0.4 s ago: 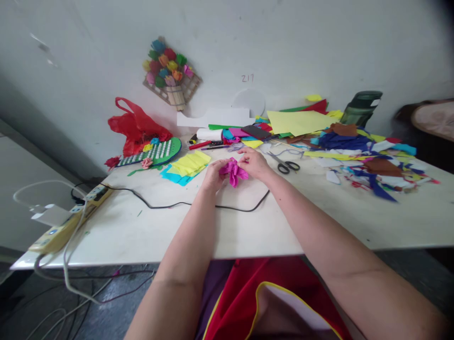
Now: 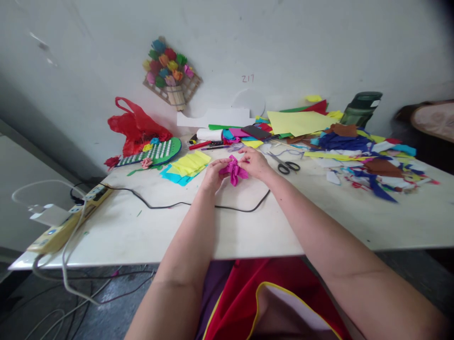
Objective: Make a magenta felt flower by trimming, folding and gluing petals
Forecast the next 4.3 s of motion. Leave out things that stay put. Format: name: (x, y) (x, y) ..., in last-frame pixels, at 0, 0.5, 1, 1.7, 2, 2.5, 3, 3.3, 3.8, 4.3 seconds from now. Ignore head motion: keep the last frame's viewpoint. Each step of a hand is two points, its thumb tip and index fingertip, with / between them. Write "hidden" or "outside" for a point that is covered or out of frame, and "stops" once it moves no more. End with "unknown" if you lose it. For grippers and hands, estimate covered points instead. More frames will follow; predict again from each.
left hand: (228, 164)/(230, 161) (228, 165)/(229, 161) (227, 163)/(229, 160) (231, 164)/(229, 160) (232, 165)/(230, 161) (234, 165)/(231, 161) (234, 165)/(232, 161) (236, 165)/(233, 162) (237, 166)/(234, 163) (231, 165)/(233, 163)
right hand: (239, 163)/(240, 167) (239, 163)/(239, 167) (239, 163)/(239, 167) (239, 160)/(237, 160) (237, 161)/(233, 160) (236, 163)/(234, 164) stops

